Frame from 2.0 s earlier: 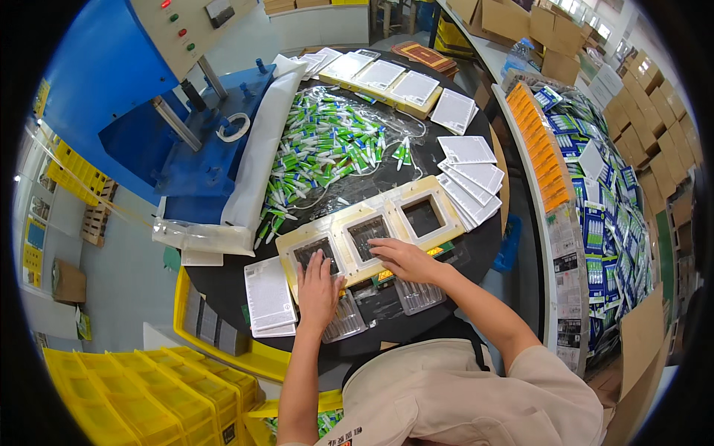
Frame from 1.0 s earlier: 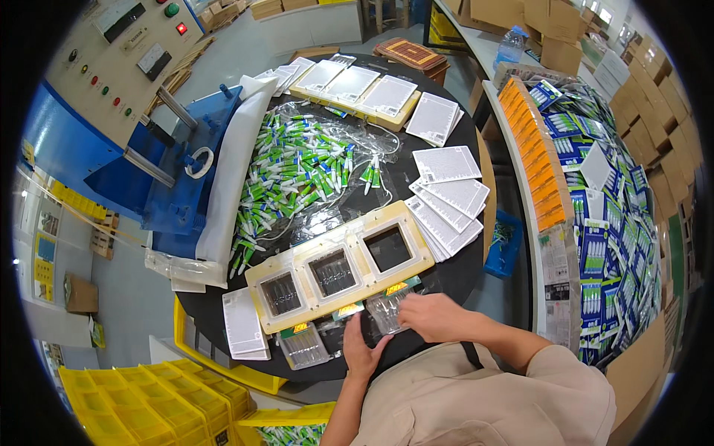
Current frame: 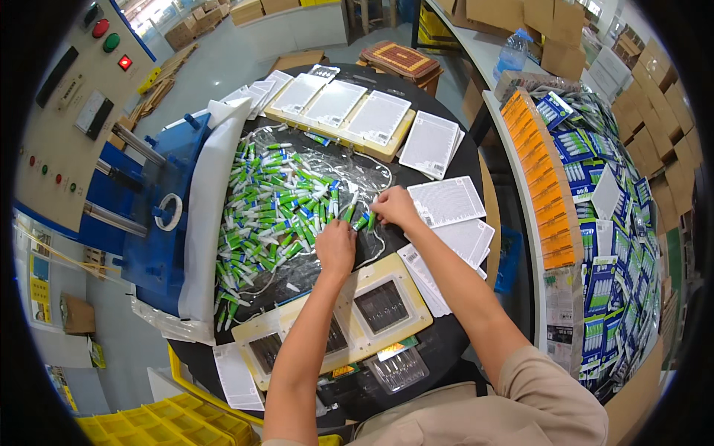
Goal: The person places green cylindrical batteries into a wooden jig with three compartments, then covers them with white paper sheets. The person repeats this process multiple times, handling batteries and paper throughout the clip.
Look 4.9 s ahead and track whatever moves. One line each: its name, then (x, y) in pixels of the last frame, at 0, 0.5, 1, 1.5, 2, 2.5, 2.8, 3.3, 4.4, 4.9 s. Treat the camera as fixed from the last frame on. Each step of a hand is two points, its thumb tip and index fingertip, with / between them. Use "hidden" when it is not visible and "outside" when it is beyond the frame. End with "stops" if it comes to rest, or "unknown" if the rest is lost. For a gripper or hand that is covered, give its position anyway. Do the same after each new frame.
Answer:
green and white tube: (371, 217) (403, 294) (392, 292) stops
green and white tube: (359, 223) (381, 303) stops
green and white tube: (350, 209) (350, 209) (350, 209) (362, 221) (379, 301) (379, 303) (379, 303) (376, 301) (376, 299) (374, 315)
green and white tube: hidden hidden hidden (319, 210) (347, 320) (369, 303) (371, 303) (369, 303) hidden (367, 315)
left hand: (355, 234)/(348, 231) (387, 319)/(388, 310) (401, 325)/(393, 310) (335, 221)/(325, 223) (354, 319)/(348, 305) (387, 327)/(374, 306) (392, 332)/(375, 311) (390, 334)/(374, 313) unknown
right hand: (370, 207)/(377, 211) (415, 317)/(407, 308) (406, 311)/(395, 300) (356, 217)/(364, 211) (397, 325)/(384, 314) (398, 325)/(384, 314) (398, 327)/(384, 314) (393, 324)/(382, 313) (393, 322)/(382, 310) (359, 233)/(358, 226)

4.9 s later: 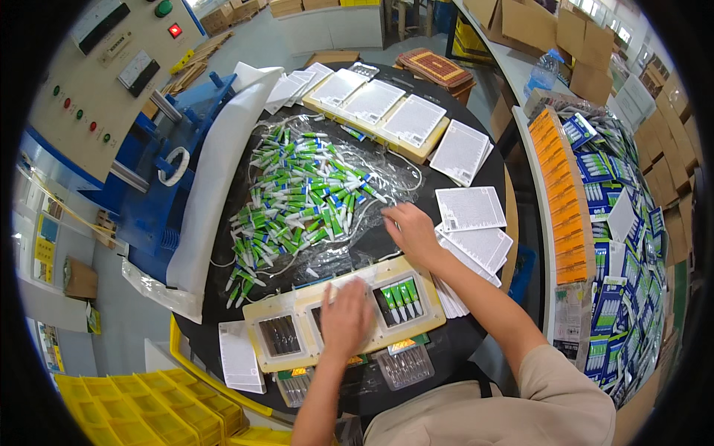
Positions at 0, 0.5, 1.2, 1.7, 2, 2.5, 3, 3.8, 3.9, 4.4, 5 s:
green and white tube: hidden (307, 234) (317, 336) (325, 336) (334, 320) (345, 313) (342, 319) stops
green and white tube: hidden hidden hidden hidden (359, 211) (376, 302) (379, 312) stops
green and white tube: hidden hidden hidden hidden hidden (382, 336) (335, 315) (336, 322) stops
green and white tube: hidden hidden hidden hidden hidden hidden hidden (302, 256) (305, 250) (309, 330) (335, 316)
green and white tube: hidden hidden hidden hidden hidden hidden hidden hidden hidden (307, 248) (338, 323)
left hand: (366, 300)/(357, 281) (312, 248)/(311, 235) (315, 340)/(315, 326) (340, 342)/(334, 335) (350, 330)/(345, 323) (368, 327)/(357, 315) (314, 339)/(311, 333) (298, 269)/(304, 257) (300, 267)/(306, 258) (301, 323)/(303, 308) (337, 322)/(332, 311)
right hand: (385, 227)/(384, 220) (365, 218)/(366, 209) (386, 308)/(389, 300) (376, 262)/(383, 252) (364, 221)/(367, 211) (385, 319)/(380, 311) (355, 337)/(353, 331) (355, 284)/(350, 277) (347, 255)/(346, 247) (327, 251)/(322, 241) (360, 325)/(354, 311)

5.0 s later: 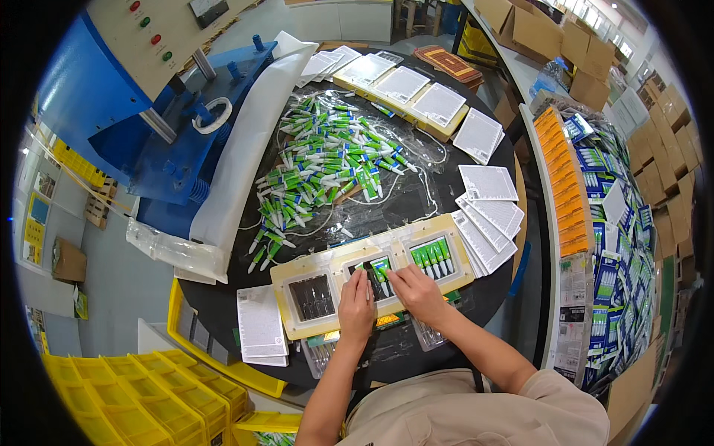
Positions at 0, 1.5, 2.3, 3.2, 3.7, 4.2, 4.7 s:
green and white tube: hidden (376, 184) (354, 276) (358, 281) stops
left hand: (369, 284)/(365, 272) (380, 307)/(368, 284) (334, 321)/(329, 310) (363, 285)/(347, 281) (360, 286)/(347, 283) (358, 272)/(348, 275) (348, 270)/(346, 276)
right hand: (394, 285)/(389, 270) (377, 185)/(385, 185) (370, 293)/(362, 283) (368, 275)/(365, 269) (363, 276)/(360, 274) (366, 285)/(363, 281) (368, 298)/(368, 280)

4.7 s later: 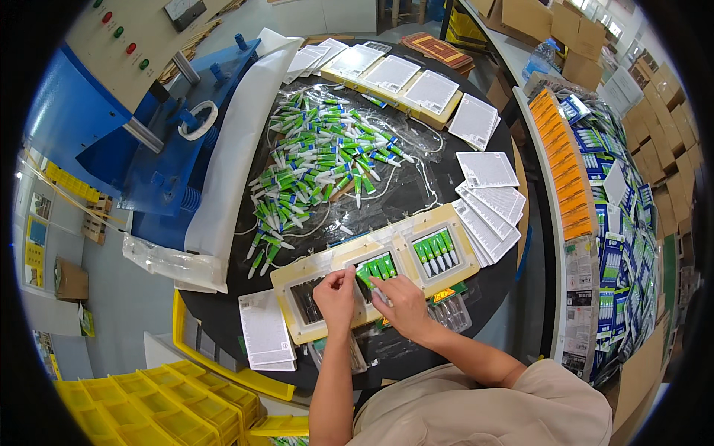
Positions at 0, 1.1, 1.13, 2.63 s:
green and white tube: hidden (307, 188) (308, 188) (325, 287)
green and white tube: hidden (357, 184) (356, 186) (334, 284)
left hand: (350, 269)/(348, 275) (325, 204)/(314, 198) (326, 203)/(315, 196) (338, 311)/(329, 298)
right hand: (372, 296)/(371, 278) (353, 195)/(366, 192) (353, 197)/(364, 193) (346, 307)/(333, 292)

